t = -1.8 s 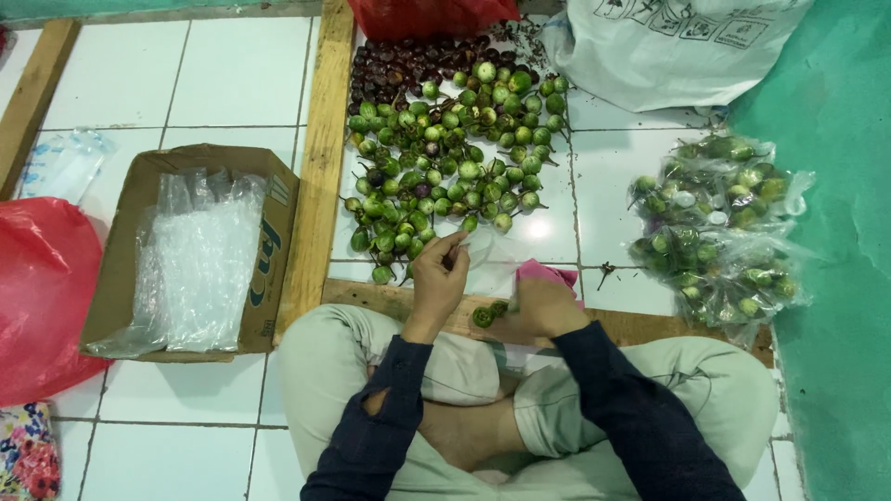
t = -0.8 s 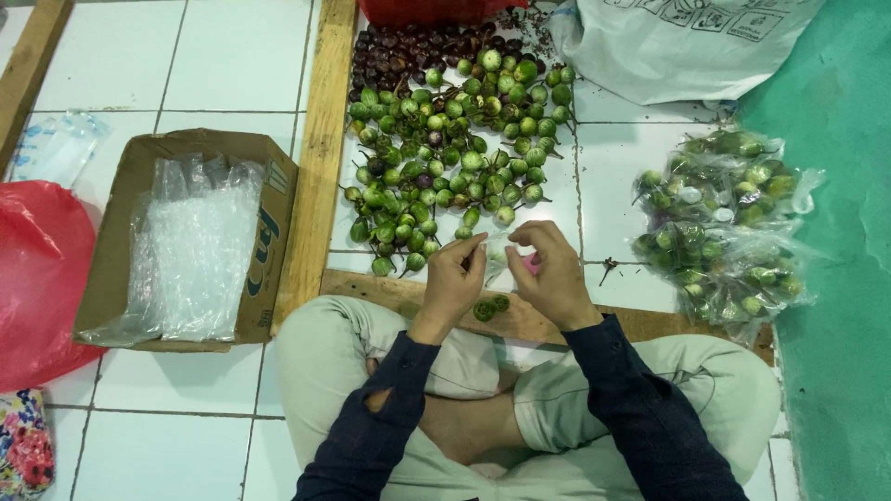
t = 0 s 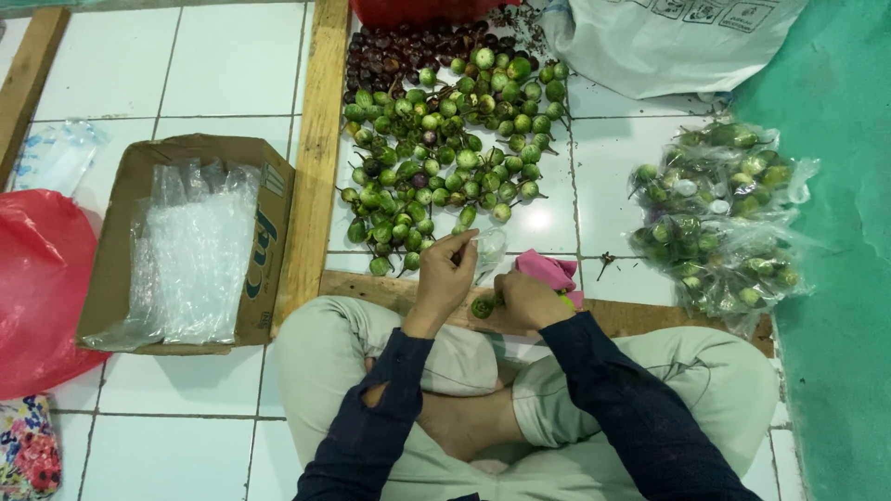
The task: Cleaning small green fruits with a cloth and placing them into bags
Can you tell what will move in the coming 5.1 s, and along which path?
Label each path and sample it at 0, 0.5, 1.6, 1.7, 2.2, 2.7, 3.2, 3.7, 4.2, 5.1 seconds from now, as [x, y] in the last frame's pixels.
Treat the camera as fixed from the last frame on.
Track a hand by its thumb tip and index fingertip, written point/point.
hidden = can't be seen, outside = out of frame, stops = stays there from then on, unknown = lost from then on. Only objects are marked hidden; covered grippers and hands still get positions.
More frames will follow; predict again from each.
small green round fruit: [498, 299] [502, 234] hidden hidden hidden hidden hidden hidden hidden hidden
dark green round fruit: [480, 308] [480, 308] [483, 306] [482, 307] [500, 276] [493, 246] [492, 256] hidden hidden hidden
left hand: [470, 239]/[478, 229] [472, 240]/[480, 233] [468, 236]/[474, 229] [465, 238]/[472, 230] [472, 239]/[478, 233] [477, 241]/[483, 234] [479, 241]/[486, 235] [476, 250]/[482, 236] [478, 259]/[486, 236] [486, 259]/[489, 238]
right hand: [503, 306]/[501, 301] [502, 249]/[509, 226] [483, 324]/[480, 299] [482, 324]/[478, 299] [498, 291]/[493, 267] [492, 253]/[491, 232] [500, 261]/[500, 240] [502, 254]/[498, 236] [511, 258]/[501, 249] [509, 262]/[509, 256]

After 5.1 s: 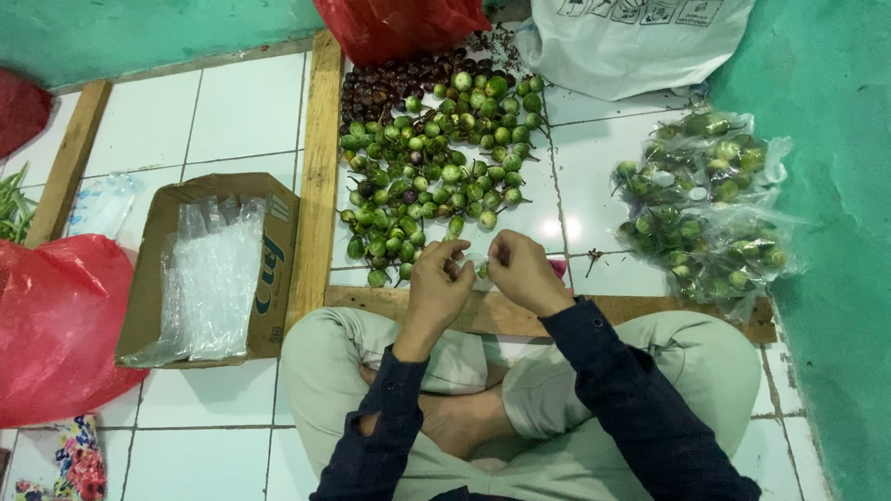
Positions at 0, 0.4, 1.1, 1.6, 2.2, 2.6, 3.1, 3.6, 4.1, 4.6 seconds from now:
small clear plastic bag: [479, 270] [480, 272] [485, 266] [476, 267] [507, 267] [475, 285] [501, 243] [531, 309] [479, 264] [495, 262]
left hand: [465, 265]/[467, 246] [464, 270]/[470, 252] [466, 261]/[475, 245] [475, 248]/[484, 227] [511, 260]/[520, 262] [482, 263]/[484, 281] [496, 239]/[505, 231] [511, 283]/[518, 278] [467, 255]/[471, 235] [497, 240]/[497, 240]
right hand: [491, 268]/[491, 262] [492, 266]/[490, 255] [512, 253]/[501, 239] [496, 253]/[485, 247] [523, 212]/[514, 222] [493, 265]/[486, 264] [519, 229]/[504, 236] [511, 273]/[495, 269] [478, 271]/[469, 238] [508, 244]/[510, 221]

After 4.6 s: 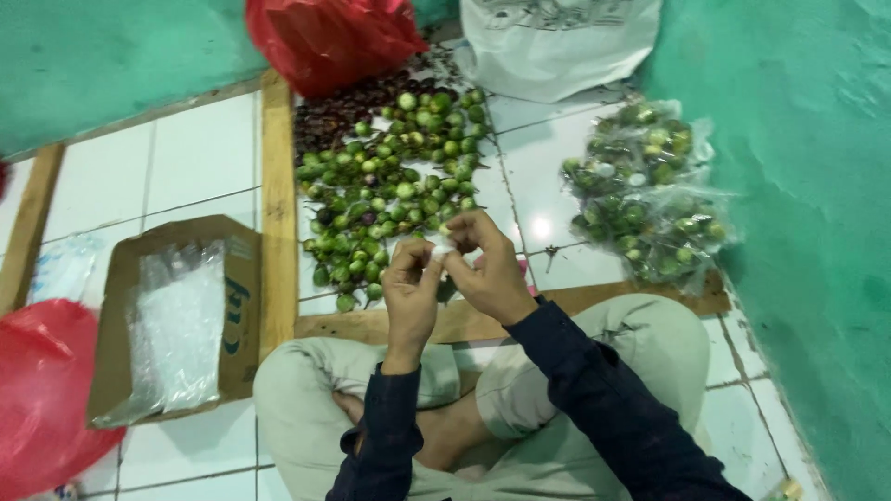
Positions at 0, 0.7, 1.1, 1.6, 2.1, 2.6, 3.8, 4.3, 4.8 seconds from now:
small clear plastic bag: [444, 271] [514, 201] [671, 166] [677, 199] [657, 175] stops
pink cloth: [522, 271] [522, 271] [522, 271] [522, 271] [522, 271] [479, 267] [408, 275] [416, 291] [413, 283]
left hand: [441, 250]/[441, 250] [525, 189]/[518, 174] [650, 170]/[639, 163] [652, 209]/[652, 187] [460, 281]/[457, 271] [450, 306]/[449, 295] [417, 271]/[410, 275] [408, 263]/[424, 259] [424, 272]/[419, 268]
right hand: [452, 253]/[449, 231] [524, 185]/[526, 172] [697, 139]/[699, 144] [720, 153]/[736, 160] [553, 198]/[565, 180] [492, 275]/[486, 257] [435, 271]/[416, 261] [423, 281]/[429, 248] [413, 314]/[420, 252]

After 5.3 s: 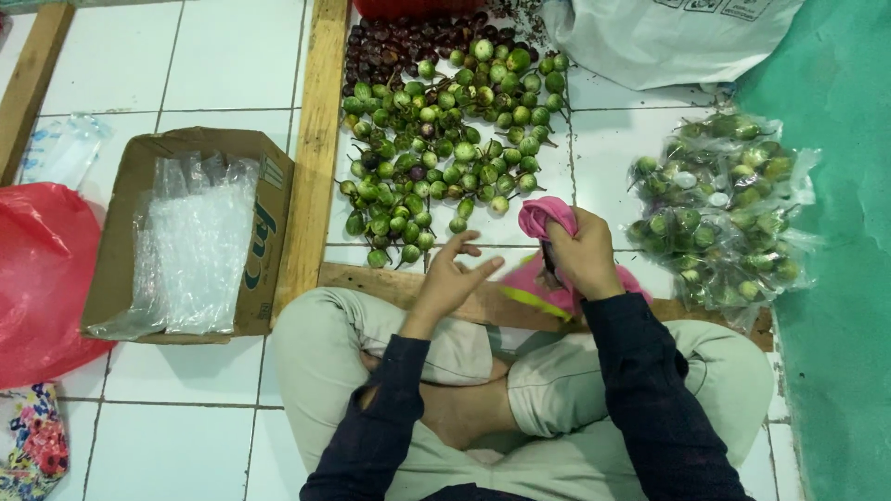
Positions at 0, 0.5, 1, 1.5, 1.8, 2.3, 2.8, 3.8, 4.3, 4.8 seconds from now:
pink cloth: [557, 257] [534, 255] [493, 289] [475, 259] [505, 225] [501, 251] [485, 268] [489, 266] [495, 287] [510, 266]
left hand: [500, 263]/[476, 236] [533, 294]/[519, 250] [478, 254]/[487, 246] [462, 230]/[461, 224] [475, 234]/[472, 216] [480, 238]/[496, 237] [463, 217]/[482, 224] [482, 246]/[468, 229] [472, 244]/[483, 252] [495, 259]/[493, 275]
right hand: [554, 227]/[551, 228] [548, 215]/[541, 229] [550, 208]/[563, 213] [513, 229]/[496, 235] [527, 214]/[502, 207] [526, 226]/[510, 208] [486, 237]/[484, 241] [492, 248]/[483, 262] [495, 284]/[495, 281] [490, 258]/[496, 256]

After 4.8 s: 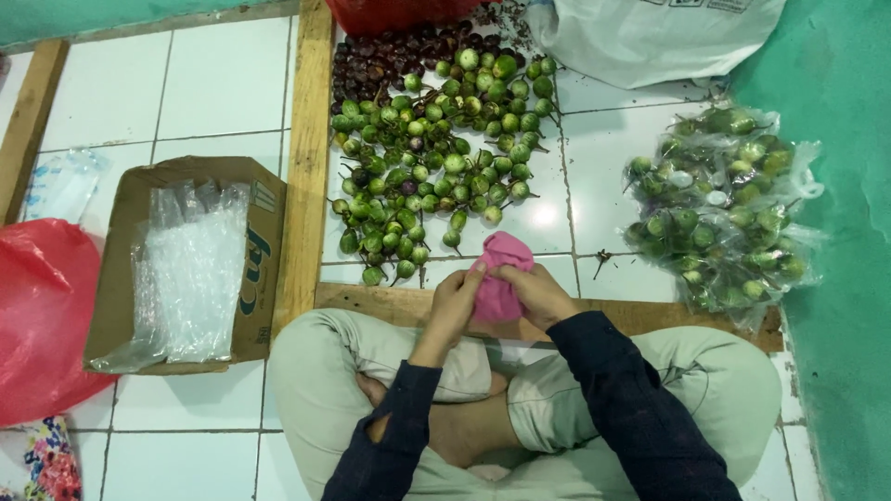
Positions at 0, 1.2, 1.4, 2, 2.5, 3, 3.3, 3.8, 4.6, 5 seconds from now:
pink cloth: [501, 276] [551, 225] [547, 224] [509, 270] [512, 309] [516, 388] [545, 435] [544, 412] [559, 279] [523, 223]
light green fruit with stem: [491, 214] [495, 214] [488, 221] [497, 279] [492, 312] [490, 384] [519, 465] [521, 479] [534, 287] [501, 210]
left hand: [485, 270]/[485, 285] [502, 223]/[488, 212] [486, 224]/[481, 215] [494, 287]/[495, 262] [489, 316]/[481, 295] [502, 388]/[487, 361] [524, 465]/[514, 436] [529, 477]/[528, 450] [544, 299]/[515, 222] [505, 235]/[479, 160]
right hand: [480, 269]/[488, 266] [552, 216]/[556, 215] [535, 224]/[544, 214] [516, 251]/[499, 261] [510, 306]/[499, 294] [493, 385]/[490, 375] [549, 413]/[525, 411] [531, 404]/[527, 401] [528, 236]/[520, 263] [517, 194]/[506, 205]

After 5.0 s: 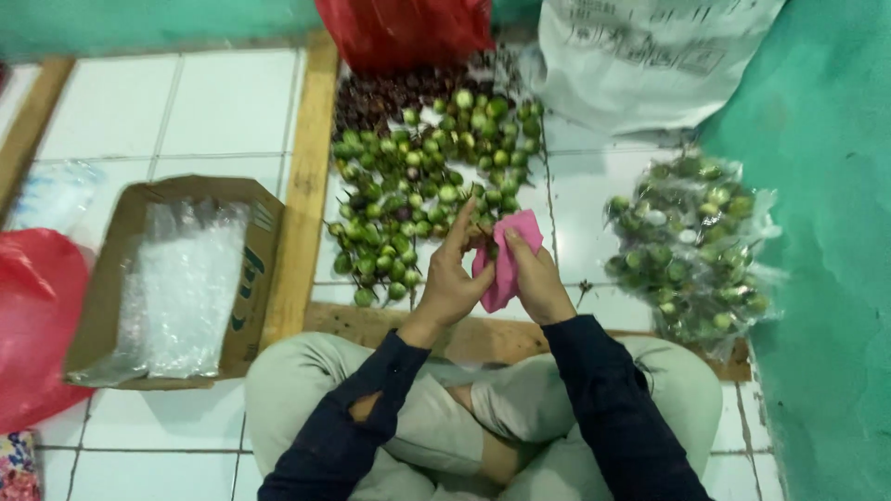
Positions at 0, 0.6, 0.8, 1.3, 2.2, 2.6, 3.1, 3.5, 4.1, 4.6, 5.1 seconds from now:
pink cloth: [510, 253] [508, 232] [497, 245] [536, 234] [505, 248] [503, 242] [537, 243] [521, 247] [513, 250] [512, 242] [531, 244]
light green fruit with stem: [490, 241] [477, 232] [478, 236] [482, 245] [491, 245] [500, 248] [511, 252] [518, 258] hidden hidden [508, 249]
left hand: [493, 263]/[472, 195] [488, 242]/[469, 213] [487, 256]/[484, 235] [486, 256]/[479, 236] [489, 261]/[483, 231] [489, 256]/[481, 235] [511, 263]/[509, 245] [517, 268]/[512, 248] [505, 270]/[501, 245] [502, 257]/[497, 233] [506, 262]/[501, 238]
right hand: [505, 227]/[494, 237] [512, 224]/[489, 214] [486, 234]/[483, 216] [533, 211]/[552, 193] [495, 235]/[487, 246] [482, 239]/[492, 227] [535, 222]/[521, 234] [525, 223]/[504, 247] [489, 256]/[515, 214] [492, 242]/[490, 225] [519, 221]/[500, 235]

